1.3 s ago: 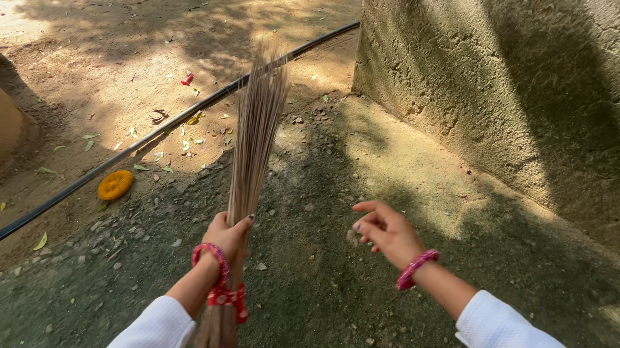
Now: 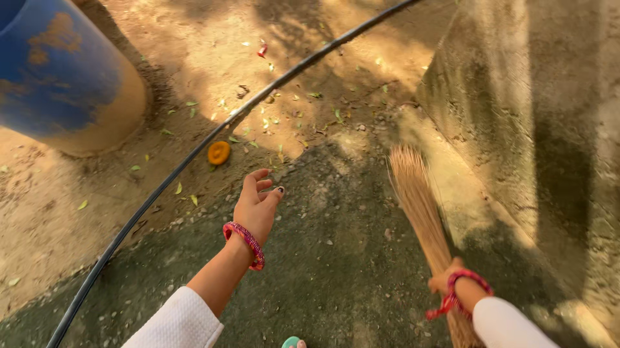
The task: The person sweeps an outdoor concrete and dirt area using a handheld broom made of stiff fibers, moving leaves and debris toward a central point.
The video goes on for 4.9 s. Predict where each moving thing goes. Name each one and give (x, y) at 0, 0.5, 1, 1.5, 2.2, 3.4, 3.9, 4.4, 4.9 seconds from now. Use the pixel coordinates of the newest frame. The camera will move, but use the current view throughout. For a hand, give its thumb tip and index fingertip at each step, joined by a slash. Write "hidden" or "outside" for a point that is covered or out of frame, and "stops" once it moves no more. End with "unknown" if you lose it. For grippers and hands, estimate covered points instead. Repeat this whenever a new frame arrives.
stiff fiber hand broom: (434, 246) (305, 302) outside outside outside outside outside outside outside
left hand: (277, 192)/(265, 175) (175, 319)/(161, 296) outside outside unknown
right hand: (432, 290)/(453, 267) outside/(353, 317) outside outside outside outside outside outside outside

